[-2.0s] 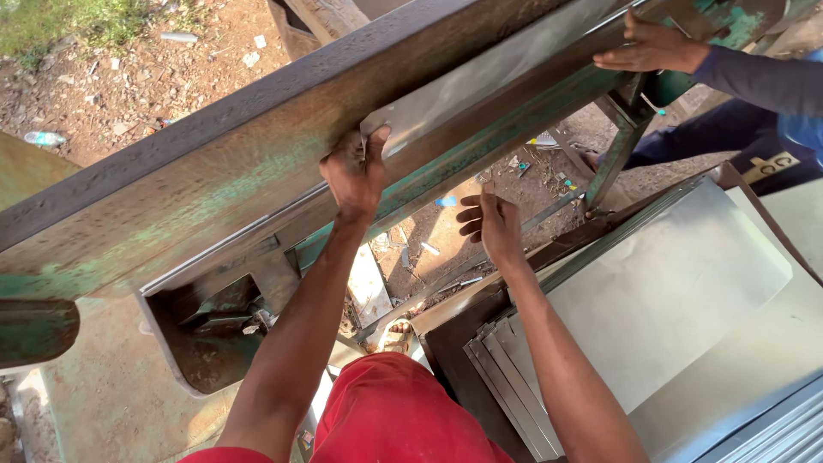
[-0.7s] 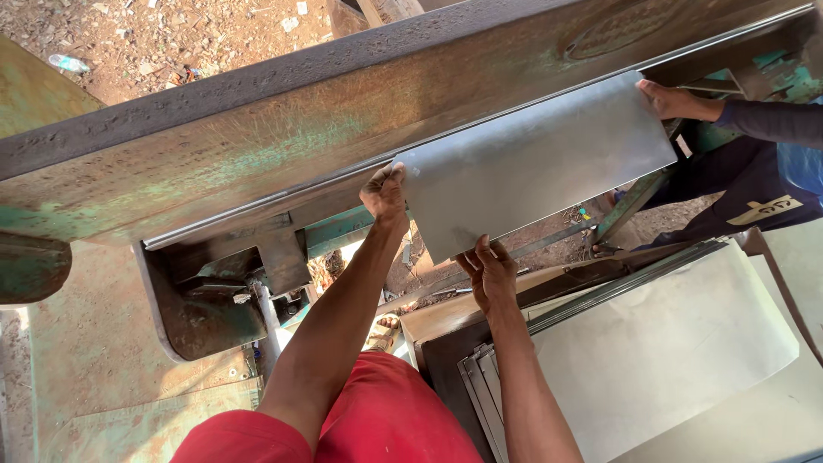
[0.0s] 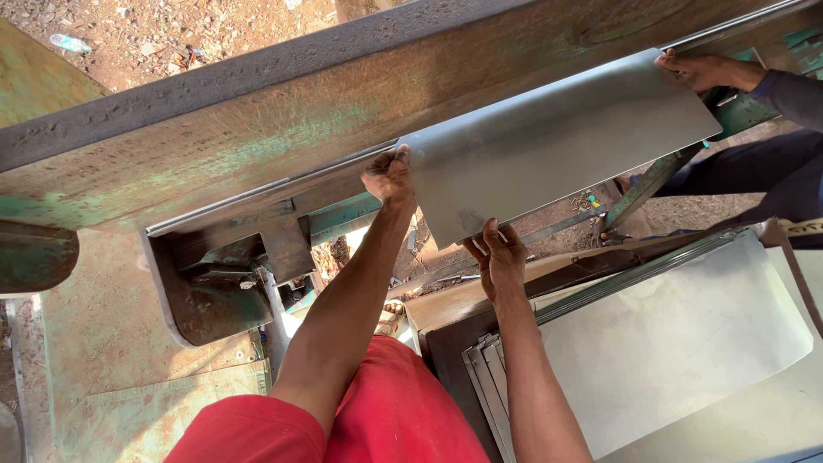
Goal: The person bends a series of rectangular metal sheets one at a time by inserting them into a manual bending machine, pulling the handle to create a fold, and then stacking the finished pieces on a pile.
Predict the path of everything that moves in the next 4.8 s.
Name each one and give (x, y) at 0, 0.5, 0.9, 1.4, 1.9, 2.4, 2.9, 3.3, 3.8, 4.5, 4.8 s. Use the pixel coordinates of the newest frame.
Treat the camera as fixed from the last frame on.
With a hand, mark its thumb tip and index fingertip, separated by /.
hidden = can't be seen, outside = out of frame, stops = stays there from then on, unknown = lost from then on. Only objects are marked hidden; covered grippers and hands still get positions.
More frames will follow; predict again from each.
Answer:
rectangular metal sheet: (556, 145) (560, 146) (553, 142) (576, 111) (606, 143) outside outside hidden hidden hidden hidden
rectangular metal sheet: (669, 345) (669, 345) (669, 345) (669, 345) (669, 345) (669, 345) (692, 291) (661, 260) (577, 174) (568, 161) (568, 161)
left hand: (404, 149)/(405, 153) (401, 151)/(398, 147) (426, 186)/(428, 191) (415, 154)/(417, 164) (437, 199)/(443, 206) (584, 313)/(579, 294) (593, 287)/(605, 264) (595, 252)/(588, 236) (424, 178)/(419, 176) (412, 163)/(405, 159) (412, 164)/(405, 161)
right hand: (491, 222)/(487, 224) (491, 222)/(485, 223) (494, 207)/(486, 215) (549, 153)/(526, 149) (582, 178)/(581, 166) outside outside (666, 347)/(655, 338) (508, 237)/(505, 240) (492, 225)/(491, 234) (493, 226)/(490, 232)

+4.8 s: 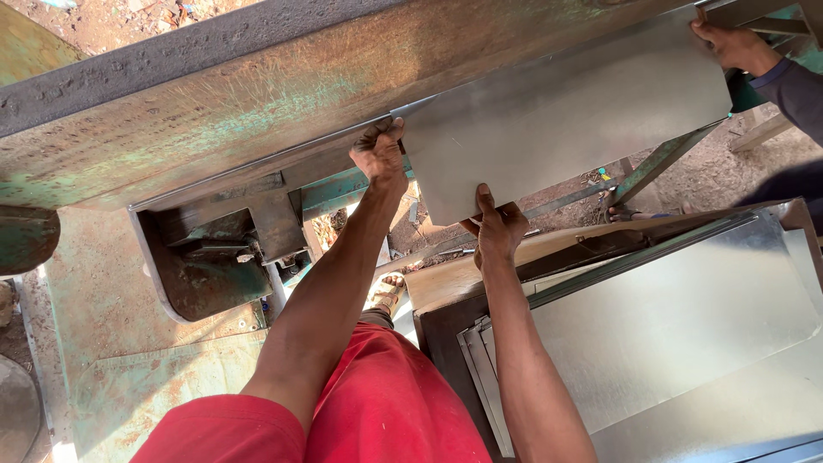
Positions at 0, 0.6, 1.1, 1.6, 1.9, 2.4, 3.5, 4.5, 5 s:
rectangular metal sheet: (563, 116) (566, 123) (607, 78) (595, 26) (602, 54) (553, 123) (574, 118) (625, 67) (596, 79)
left hand: (399, 123)/(392, 119) (394, 154)/(395, 147) (435, 158)/(420, 113) (416, 84)/(398, 102) (453, 110)/(441, 129) (408, 132)/(411, 138) (401, 125)/(398, 122) (422, 121)/(421, 124) (416, 131)/(420, 138)
right hand: (482, 187)/(480, 195) (489, 192)/(487, 198) (508, 114)/(503, 122) (536, 175)/(521, 170) (497, 156)/(486, 154) (497, 209)/(501, 203) (502, 197)/(506, 188) (519, 121)/(521, 112) (583, 121)/(567, 108)

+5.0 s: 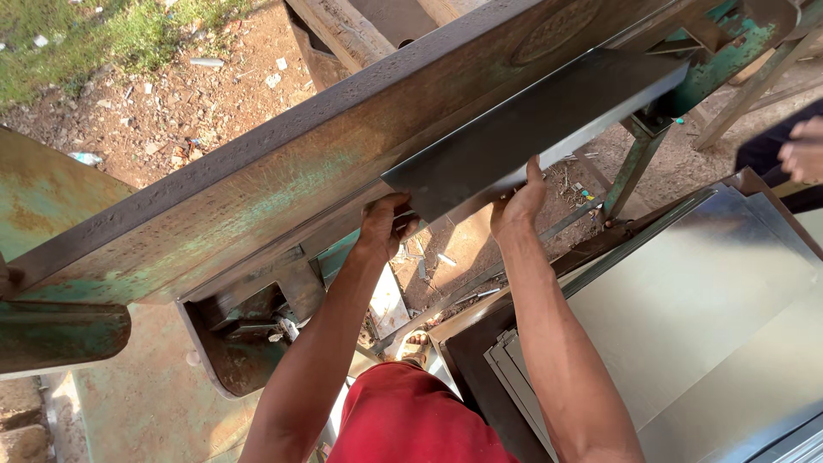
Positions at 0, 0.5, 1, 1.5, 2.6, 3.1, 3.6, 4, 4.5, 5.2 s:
rectangular metal sheet: (534, 131) (791, 292) outside outside stops
rectangular metal sheet: (662, 309) (662, 309) (713, 285) (680, 256) (526, 167) (526, 170) (527, 164) (525, 166) (519, 142) (535, 131)
left hand: (404, 193)/(409, 198) (508, 312)/(508, 319) (580, 292)/(575, 275) (578, 272)/(574, 267) (401, 182)/(398, 182) (403, 183)/(399, 182) (399, 186)/(401, 188) (390, 267)/(391, 259) (450, 206)/(444, 183) (439, 182)/(438, 186)
right hand: (536, 162)/(522, 154) (710, 314)/(726, 300) (720, 458)/(750, 458) (641, 328)/(641, 331) (470, 245)/(473, 244) (471, 245)/(473, 242) (479, 234)/(480, 243) (483, 221)/(479, 227) (519, 189)/(492, 197) (485, 208)/(461, 207)

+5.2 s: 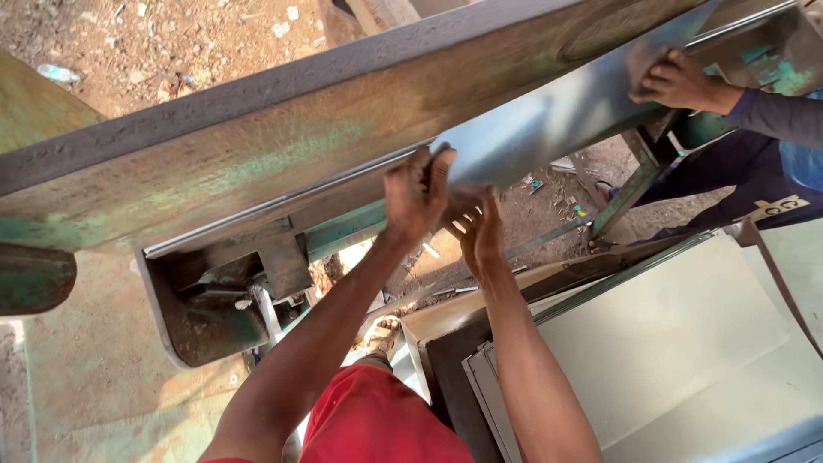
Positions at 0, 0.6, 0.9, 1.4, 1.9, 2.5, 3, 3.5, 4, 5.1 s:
rectangular metal sheet: (566, 109) (538, 157) (539, 154) (542, 154) (544, 154) (560, 143) (561, 127) (767, 356) outside hidden
rectangular metal sheet: (649, 347) (649, 347) (649, 347) (649, 347) (649, 347) (649, 347) (649, 347) (649, 347) (731, 332) (569, 167)
left hand: (450, 151)/(447, 157) (405, 164)/(400, 160) (402, 160)/(395, 159) (398, 158)/(395, 157) (397, 158)/(396, 162) (418, 181)/(419, 185) (408, 166)/(407, 173) (501, 287)/(491, 286) (595, 316)/(594, 296) (424, 172)/(419, 166)
right hand: (489, 189)/(464, 185) (487, 233)/(488, 237) (481, 231)/(481, 232) (481, 229)/(480, 228) (479, 226)/(478, 229) (488, 210)/(494, 205) (572, 148)/(543, 140) (757, 368)/(727, 375) outside (490, 237)/(489, 235)

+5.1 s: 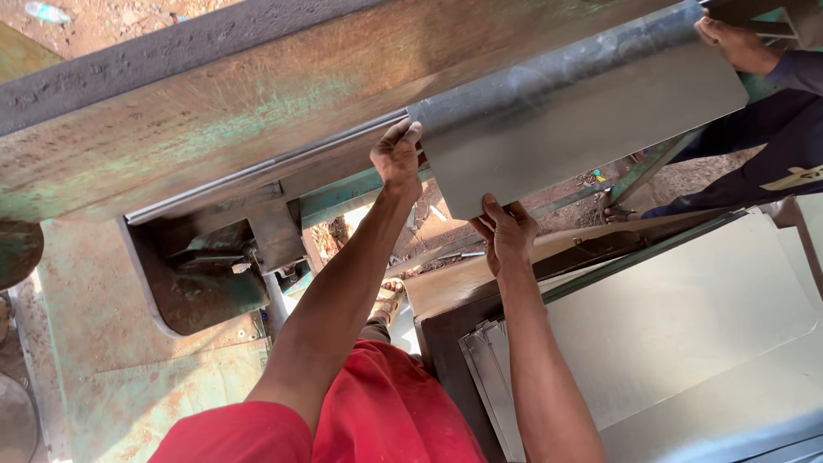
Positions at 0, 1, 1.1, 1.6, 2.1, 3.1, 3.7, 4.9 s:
rectangular metal sheet: (576, 113) (583, 113) (585, 109) (578, 109) (578, 93) (568, 108) (574, 114) (582, 116)
left hand: (418, 127)/(413, 120) (414, 119)/(408, 111) (409, 114)/(407, 109) (414, 189)/(413, 158) (452, 148)/(448, 123) (421, 132)/(420, 124) (410, 122)/(408, 121) (408, 122)/(409, 127)
right hand: (489, 198)/(489, 195) (487, 191)/(488, 187) (488, 191)/(489, 187) (495, 190)/(492, 199) (527, 147)/(508, 155) (515, 196)/(519, 205) (503, 200)/(506, 199) (502, 200)/(504, 197)

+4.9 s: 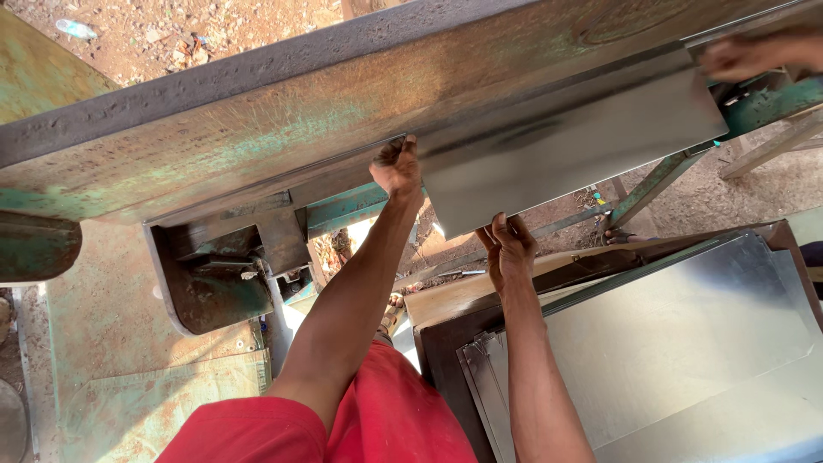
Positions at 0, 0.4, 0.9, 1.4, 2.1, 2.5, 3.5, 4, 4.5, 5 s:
rectangular metal sheet: (568, 139) (560, 137) (604, 107) (678, 211) outside outside hidden hidden hidden hidden
rectangular metal sheet: (656, 341) (656, 341) (656, 341) (656, 341) (732, 308) (706, 275) (578, 158) (584, 154) (585, 158) (596, 133)
left hand: (411, 140)/(412, 145) (438, 190)/(434, 203) (428, 152)/(426, 164) (463, 255)/(467, 262) (601, 312)/(599, 297) (615, 277)/(615, 275) (421, 160)/(417, 154) (421, 160)/(414, 153) (419, 184)/(420, 174) (476, 193)/(468, 165)
right hand: (496, 215)/(498, 212) (498, 206)/(491, 206) (582, 146)/(562, 133) (666, 192)/(649, 195) outside (686, 363)/(688, 365) (493, 228)/(493, 228) (494, 227)/(496, 229) (503, 227)/(501, 233) (531, 174)/(516, 179)

